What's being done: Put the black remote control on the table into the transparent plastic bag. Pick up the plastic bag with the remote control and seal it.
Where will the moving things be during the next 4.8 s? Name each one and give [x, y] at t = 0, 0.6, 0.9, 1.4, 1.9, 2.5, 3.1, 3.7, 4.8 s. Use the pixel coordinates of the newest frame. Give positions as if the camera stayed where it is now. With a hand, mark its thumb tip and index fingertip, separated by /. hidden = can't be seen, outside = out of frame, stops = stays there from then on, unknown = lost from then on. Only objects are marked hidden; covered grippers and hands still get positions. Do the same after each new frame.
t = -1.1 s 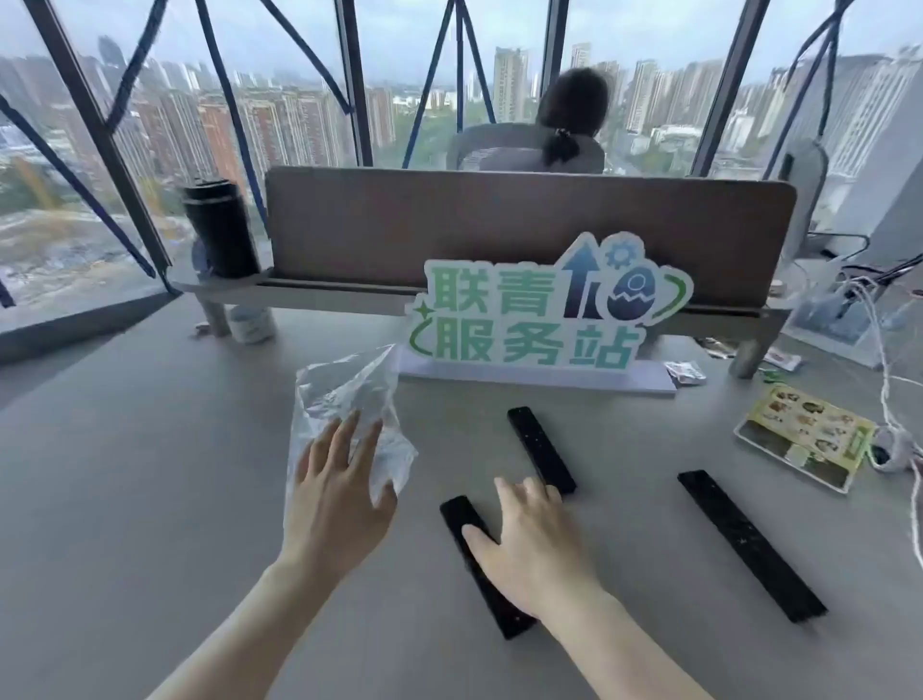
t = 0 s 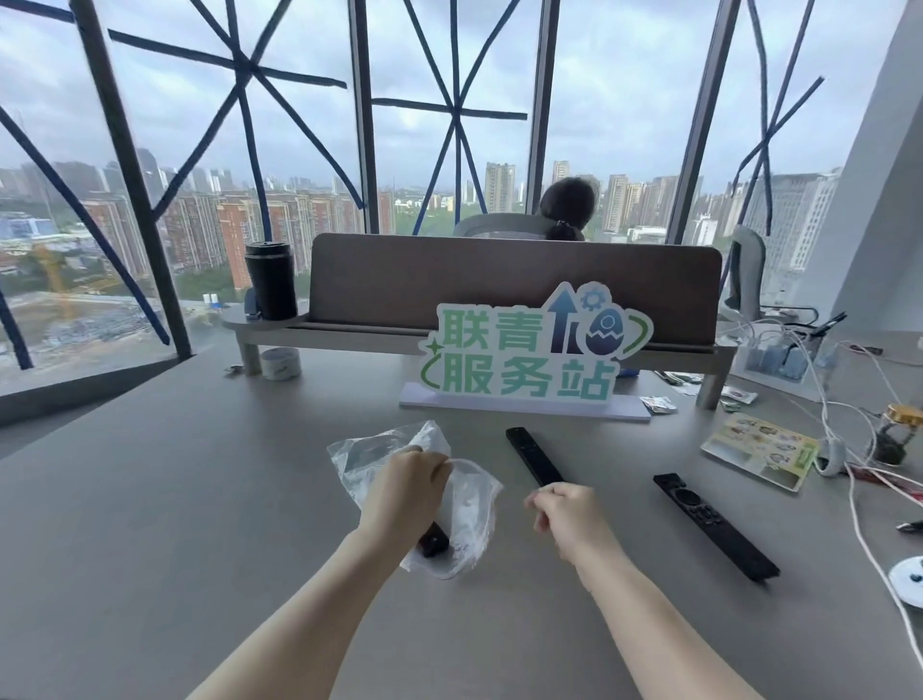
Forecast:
transparent plastic zip bag: [421, 498] [427, 493] [469, 481] [490, 499] [493, 510] [483, 510] [492, 501] [561, 494] [641, 514]
black remote control: [428, 535] [428, 535] [428, 535] [428, 535] [428, 535] hidden hidden [504, 569] [559, 577]
black remote control: [535, 459] [557, 466] [611, 525] [537, 515] [537, 515] hidden hidden hidden hidden
long black remote control: [715, 525] [715, 525] [715, 525] [715, 525] [722, 559] hidden hidden hidden hidden
left hand: [447, 458]/[440, 486] [464, 460]/[472, 461] [531, 426]/[535, 440] [540, 468]/[546, 485] [536, 488]/[524, 520] [518, 479]/[516, 496] [439, 539]/[465, 515] [476, 344]/[467, 350] [563, 372]/[562, 377]
right hand: [541, 503]/[526, 512] [565, 470]/[567, 492] [645, 526]/[670, 555] [697, 522]/[683, 527] [727, 559]/[767, 583] [568, 530]/[557, 527] [595, 508]/[563, 498] [643, 342]/[628, 347] [586, 382]/[597, 386]

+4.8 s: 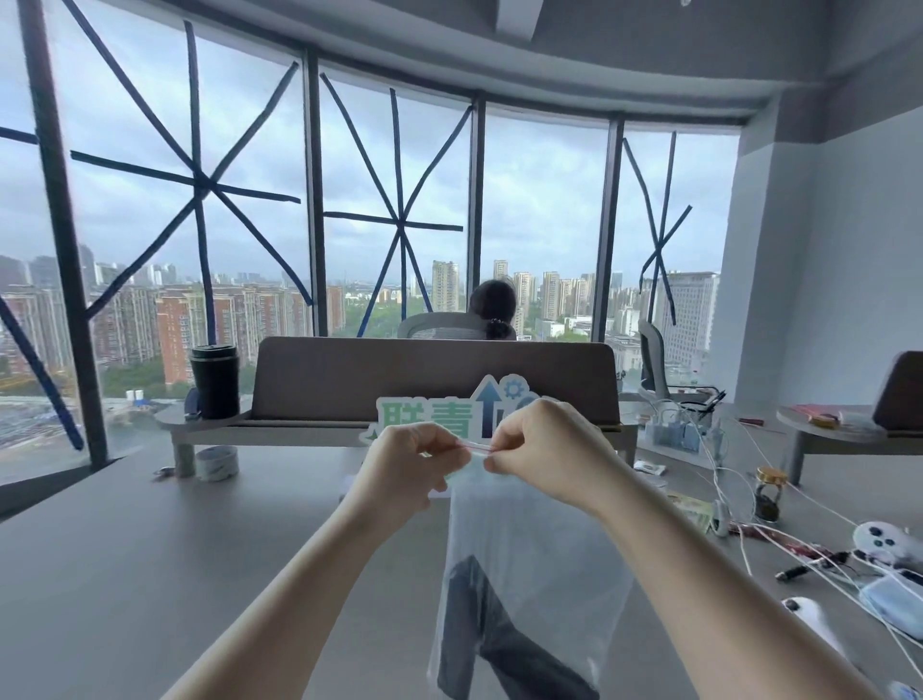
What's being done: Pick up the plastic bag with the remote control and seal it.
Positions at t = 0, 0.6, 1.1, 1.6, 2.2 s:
transparent plastic zip bag: [531, 570] [520, 568] [456, 541] [403, 539] [278, 453]
black remote control: [459, 628] [452, 623] [383, 596] [330, 595] [241, 473]
left hand: [467, 455]/[465, 459] [462, 441]/[461, 451] [381, 425]/[383, 433] [315, 416]/[318, 422] [200, 414]/[206, 409]
right hand: [483, 462]/[493, 464] [473, 437]/[479, 446] [525, 442]/[530, 455] [475, 426]/[502, 445] [324, 409]/[339, 421]

